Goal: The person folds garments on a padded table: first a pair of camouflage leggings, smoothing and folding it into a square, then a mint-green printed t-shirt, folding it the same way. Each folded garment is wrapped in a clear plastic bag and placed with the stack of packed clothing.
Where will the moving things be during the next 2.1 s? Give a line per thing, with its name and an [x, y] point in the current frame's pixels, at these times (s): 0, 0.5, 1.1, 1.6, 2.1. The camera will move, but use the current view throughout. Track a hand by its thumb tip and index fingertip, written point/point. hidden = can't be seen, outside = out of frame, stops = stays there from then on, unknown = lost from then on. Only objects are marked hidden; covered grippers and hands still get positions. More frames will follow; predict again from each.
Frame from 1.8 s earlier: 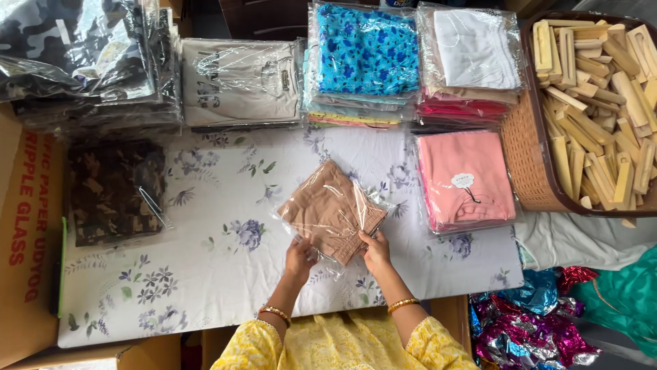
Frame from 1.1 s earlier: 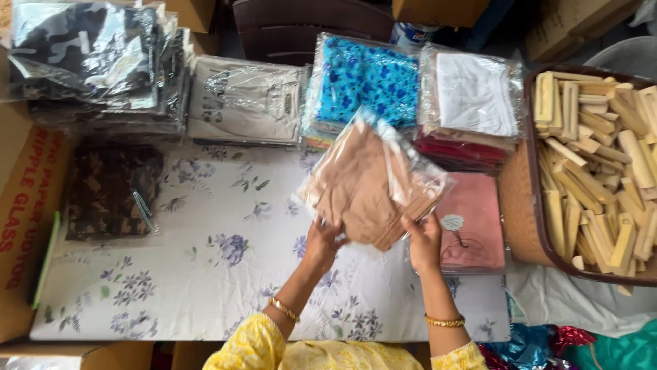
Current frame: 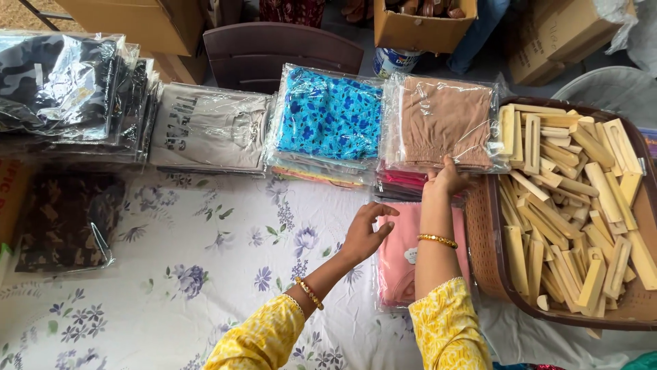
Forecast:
tan garment in clear plastic bag: [446, 122] [444, 123] [429, 121] [424, 113] [420, 114]
left hand: [391, 225]/[394, 215] [347, 258]/[348, 249] [289, 284]/[291, 273] [278, 297]/[278, 288] [277, 294]/[277, 282]
right hand: [448, 157]/[470, 167] [441, 165]/[447, 164] [418, 106]/[449, 71] [403, 126]/[424, 98] [378, 148]/[387, 119]

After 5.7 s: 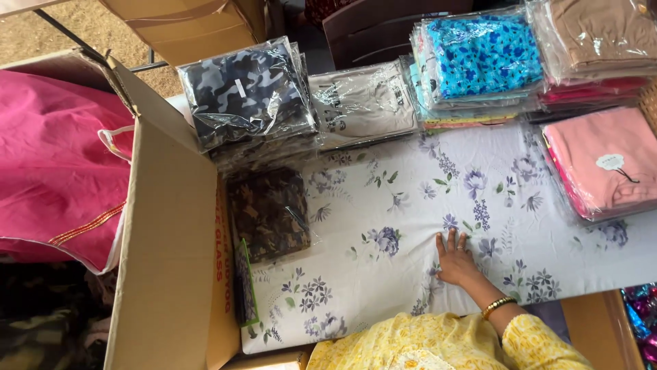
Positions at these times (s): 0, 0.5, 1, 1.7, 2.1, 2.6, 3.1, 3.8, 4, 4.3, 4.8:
green camouflage leggings: [41, 313] hidden hidden [555, 198] [475, 219] [429, 220] [427, 224] [465, 203] [484, 197] [442, 213] [441, 218]
right hand: [438, 275]/[440, 233] [442, 276]/[445, 233] [453, 270]/[442, 234] [530, 249]/[516, 215] [473, 258]/[451, 235] [526, 219]/[519, 191] [495, 201]/[497, 191] [555, 156]/[556, 140] [610, 131]/[614, 110] [528, 213]/[513, 199] [486, 158]/[483, 156]

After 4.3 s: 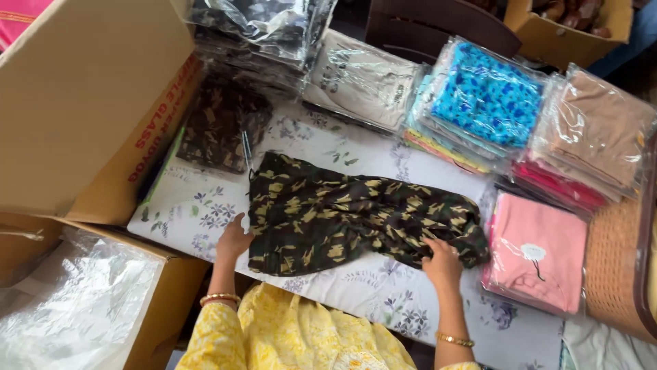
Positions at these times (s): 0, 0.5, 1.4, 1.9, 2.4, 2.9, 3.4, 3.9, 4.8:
green camouflage leggings: [359, 216] [355, 219] [362, 216] [363, 226] [368, 215] [365, 214] [365, 213] [375, 215] [358, 219]
left hand: [252, 232]/[243, 210] [272, 168]/[277, 163] [251, 225]/[256, 215] [272, 220]/[261, 216] [282, 197]/[279, 186] [266, 194]/[268, 187] [293, 200]/[296, 193] [277, 220]/[280, 205] [267, 222]/[255, 221]
right hand: [428, 257]/[424, 239] [425, 192]/[424, 189] [442, 234]/[438, 221] [394, 245]/[386, 230] [319, 221]/[318, 191] [338, 190]/[339, 169] [329, 180]/[327, 169] [314, 201]/[310, 186] [316, 238]/[307, 223]

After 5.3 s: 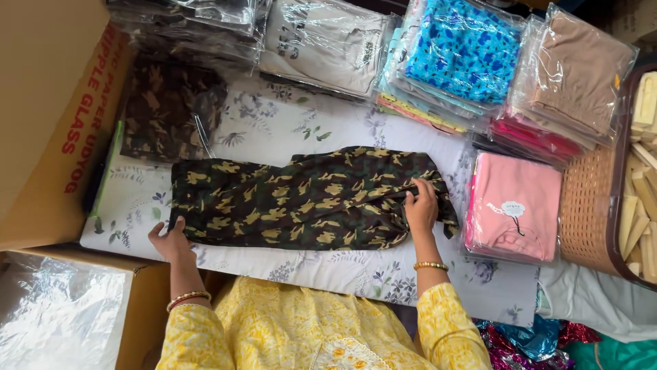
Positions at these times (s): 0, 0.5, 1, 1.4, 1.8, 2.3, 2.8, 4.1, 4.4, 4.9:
green camouflage leggings: [308, 200] [299, 202] [288, 204] [259, 204] [279, 176] [297, 187] [296, 192] [285, 197] [284, 200] [300, 199]
left hand: [183, 217]/[165, 222] [170, 221]/[147, 222] [146, 218]/[132, 220] [81, 215]/[66, 204] [52, 199]/[33, 171] [160, 235]/[150, 241] [154, 242]/[136, 248] [157, 240]/[142, 243] [154, 241]/[141, 242] [150, 241]/[136, 239]
right hand: [407, 192]/[412, 180] [409, 212]/[411, 203] [393, 213]/[405, 193] [422, 200]/[431, 192] [494, 161]/[491, 159] [426, 200]/[429, 194] [426, 203]/[429, 198] [415, 186]/[425, 182] [424, 174]/[439, 166] [485, 186]/[509, 177]

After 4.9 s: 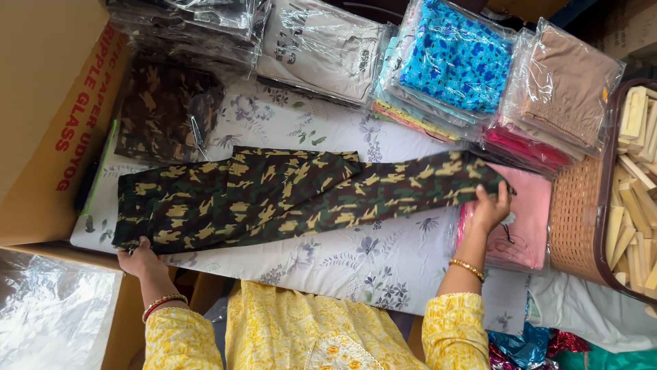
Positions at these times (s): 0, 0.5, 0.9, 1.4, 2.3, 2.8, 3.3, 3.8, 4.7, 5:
green camouflage leggings: [298, 197] [304, 198] [287, 195] [278, 201] [287, 192] [273, 196] [249, 197] [240, 198] [243, 196] [244, 202]
left hand: [145, 238]/[131, 236] [183, 226]/[151, 234] [253, 185]/[237, 179] [434, 198]/[430, 178] [300, 225]/[305, 221] [299, 201]/[308, 201] [294, 205]/[286, 188] [237, 202]/[215, 187] [227, 208]/[218, 208] [231, 209]/[212, 197]
right hand: [478, 186]/[500, 178] [470, 197]/[492, 190] [445, 190]/[453, 183] [440, 203]/[444, 183] [492, 186]/[494, 190] [427, 178]/[438, 175] [353, 212]/[356, 195] [355, 196]/[366, 182] [350, 154]/[350, 149] [346, 175]/[354, 162]

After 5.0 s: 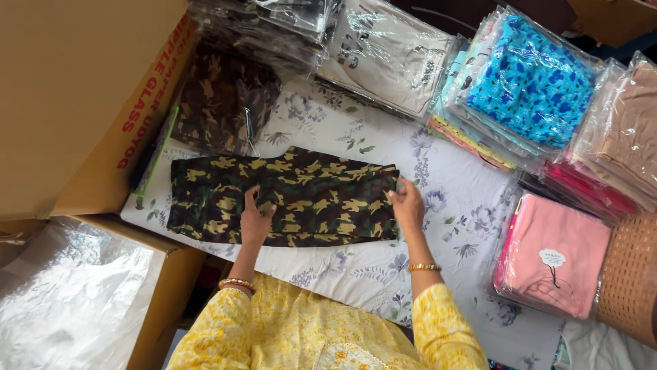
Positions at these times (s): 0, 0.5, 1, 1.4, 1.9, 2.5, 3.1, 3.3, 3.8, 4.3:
green camouflage leggings: [285, 199] [304, 203] [298, 201] [301, 207] [343, 218] [340, 214] stops
left hand: [273, 205]/[257, 189] [294, 212]/[296, 192] [267, 210]/[265, 186] [266, 212]/[262, 192] [305, 222]/[309, 198] [332, 228]/[332, 203] [319, 223]/[314, 196] [316, 220]/[312, 201] [293, 215]/[282, 189] [285, 213]/[287, 189]
right hand: [390, 192]/[400, 180] [405, 230]/[414, 228] [391, 216]/[400, 201] [391, 212]/[400, 208] [436, 233]/[451, 225] [355, 233]/[362, 206] [414, 232]/[443, 215] [405, 228]/[415, 220] [431, 232]/[439, 222] [427, 233]/[434, 228]

